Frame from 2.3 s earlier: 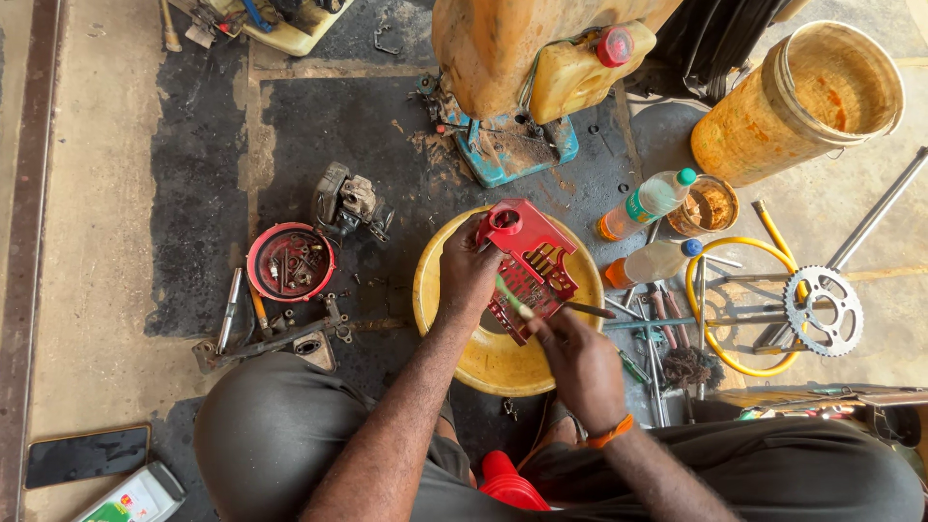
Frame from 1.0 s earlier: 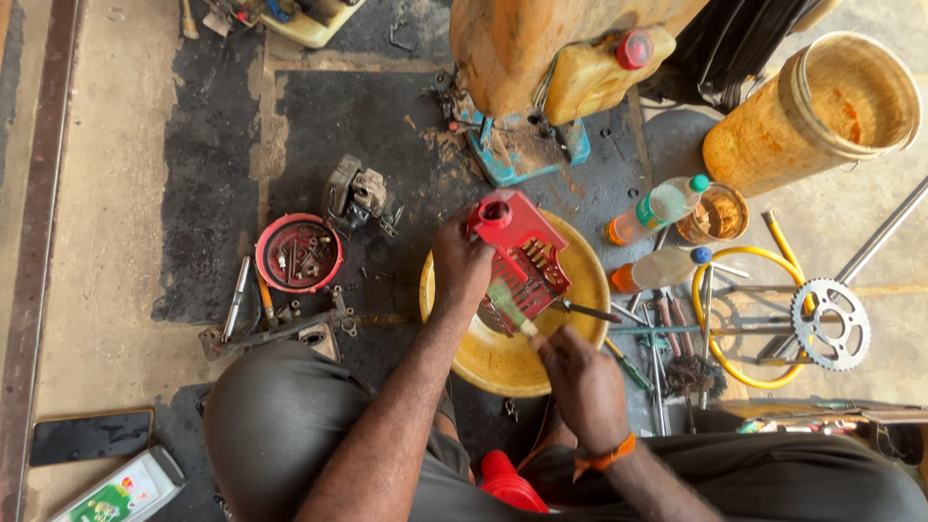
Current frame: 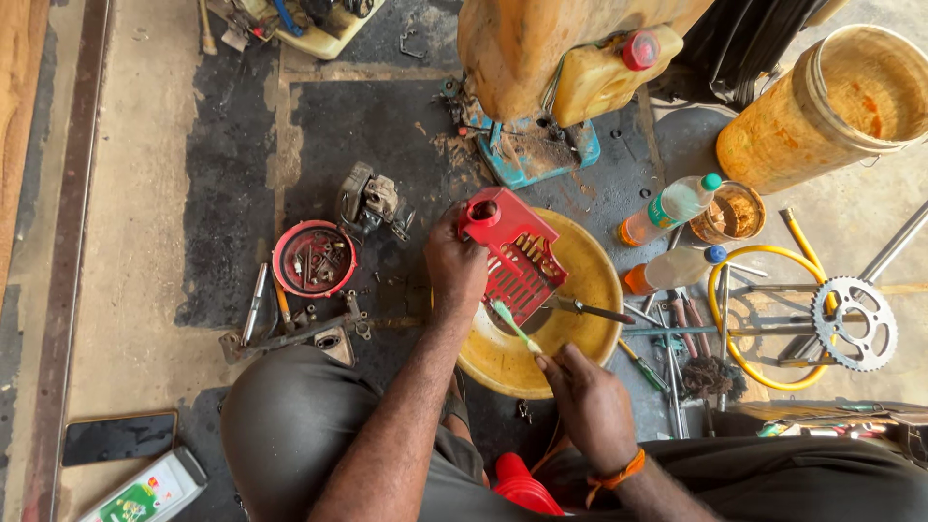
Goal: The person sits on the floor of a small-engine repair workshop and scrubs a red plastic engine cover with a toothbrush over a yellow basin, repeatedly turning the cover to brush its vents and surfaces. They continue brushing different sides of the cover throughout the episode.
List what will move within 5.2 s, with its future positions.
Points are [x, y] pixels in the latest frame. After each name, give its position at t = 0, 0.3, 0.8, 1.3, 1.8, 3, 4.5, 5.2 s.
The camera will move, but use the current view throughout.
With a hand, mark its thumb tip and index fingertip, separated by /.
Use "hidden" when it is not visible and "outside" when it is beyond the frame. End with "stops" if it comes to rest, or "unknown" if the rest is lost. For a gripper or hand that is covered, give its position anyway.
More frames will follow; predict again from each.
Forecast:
red plastic engine cover: [512, 252] [516, 251] [513, 241] [505, 236] [535, 258] [505, 229] [540, 239] [547, 239]
green toothbrush: [523, 336] [568, 308] [558, 319] [594, 306] [600, 243] [557, 317] [549, 294] [551, 296]
left hand: [492, 211]/[486, 207] [501, 209]/[489, 205] [496, 207]/[483, 208] [472, 202]/[465, 201] [514, 243]/[516, 246] [469, 218]/[486, 210] [518, 232]/[539, 231] [518, 231]/[549, 231]
right hand: [550, 346]/[572, 352] [570, 343]/[584, 349] [578, 345]/[591, 350] [610, 326]/[617, 325] [585, 272]/[586, 264] [556, 323]/[561, 321] [559, 318]/[547, 339] [563, 313]/[555, 346]

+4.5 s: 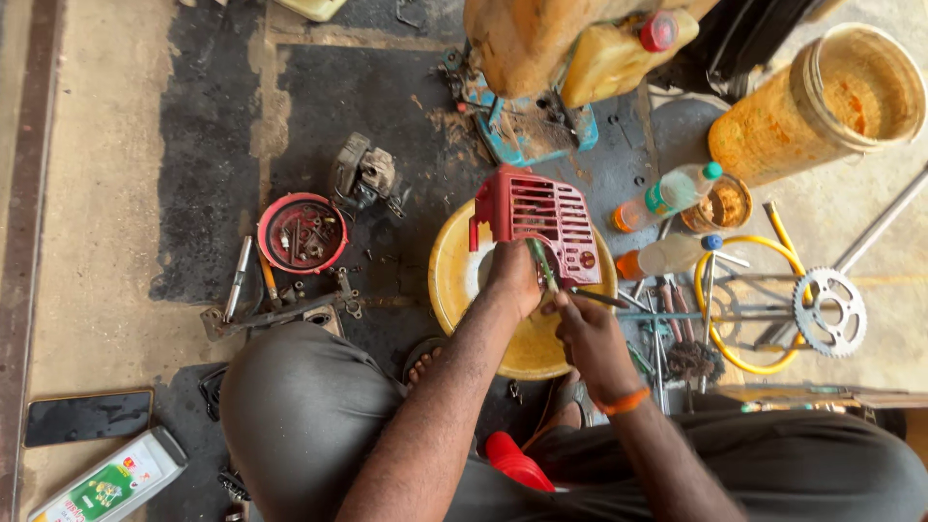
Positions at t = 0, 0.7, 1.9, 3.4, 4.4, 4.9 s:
red plastic engine cover: [536, 222] [545, 222] [568, 234] [523, 217] [561, 233] [552, 230]
green toothbrush: [548, 277] [550, 279] [558, 274] [541, 305] [544, 289] [542, 298]
left hand: [515, 214]/[536, 214] [517, 213]/[547, 215] [531, 221]/[554, 220] [507, 213]/[534, 210] [520, 219]/[543, 222] [515, 222]/[537, 219]
right hand: [557, 301]/[543, 322] [562, 296]/[552, 329] [569, 305]/[555, 337] [555, 330]/[547, 366] [553, 324]/[539, 347] [551, 325]/[535, 350]

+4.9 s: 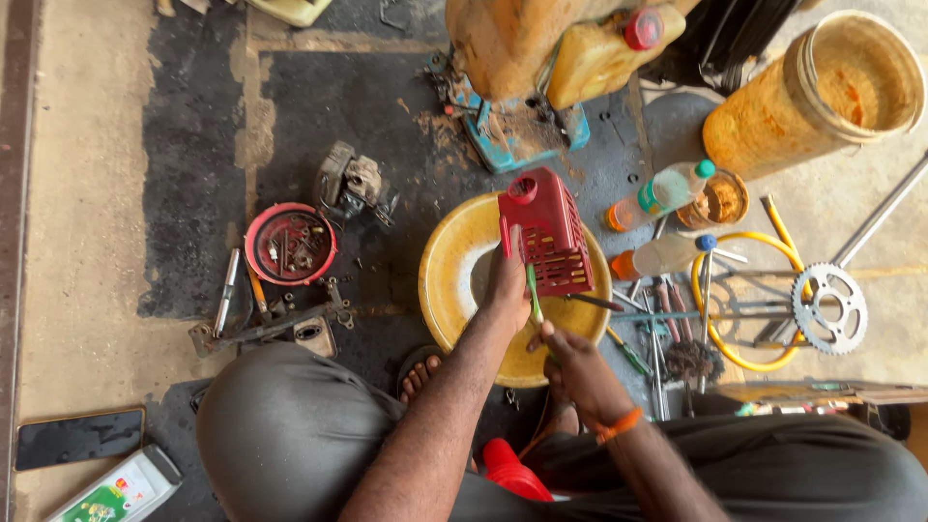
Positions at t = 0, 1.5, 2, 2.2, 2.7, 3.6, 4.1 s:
red plastic engine cover: [544, 232] [522, 225] [542, 229] [557, 238] [532, 236] [541, 230] [517, 212]
green toothbrush: [535, 303] [529, 325] [542, 319] [546, 307] [530, 310] [546, 316] [571, 307]
left hand: [506, 225]/[529, 221] [506, 224]/[537, 226] [515, 230]/[533, 221] [515, 230]/[535, 228] [495, 228]/[518, 223] [505, 226]/[524, 219] [468, 207]/[486, 203]
right hand: [545, 330]/[529, 356] [545, 344]/[533, 370] [552, 338]/[547, 355] [552, 339]/[546, 360] [542, 341]/[528, 366] [545, 343]/[538, 367] [577, 325]/[583, 331]

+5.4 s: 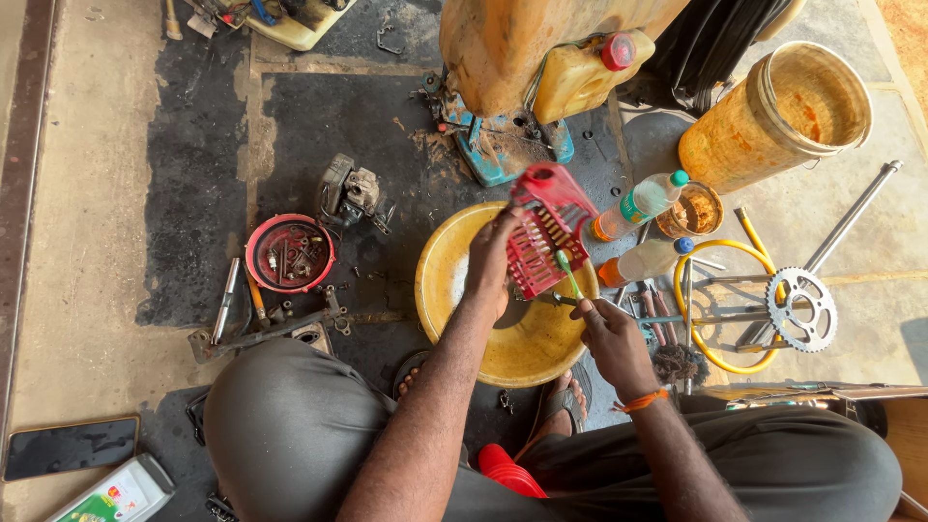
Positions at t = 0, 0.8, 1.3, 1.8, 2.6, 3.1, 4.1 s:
red plastic engine cover: [547, 228] [550, 233] [568, 248] [558, 246] [544, 260] [558, 269] [547, 253]
green toothbrush: [576, 287] [545, 304] [550, 318] [559, 304] [550, 313] [563, 312] [570, 302]
left hand: [514, 216]/[519, 213] [513, 221]/[541, 222] [529, 232]/[547, 236] [533, 222]/[550, 236] [525, 229]/[536, 253] [535, 232]/[543, 255] [521, 222]/[525, 253]
right hand: [581, 304]/[572, 321] [548, 319]/[548, 337] [549, 297]/[539, 328] [558, 310]/[562, 338] [556, 317]/[569, 338] [563, 313]/[575, 336] [579, 311]/[588, 331]

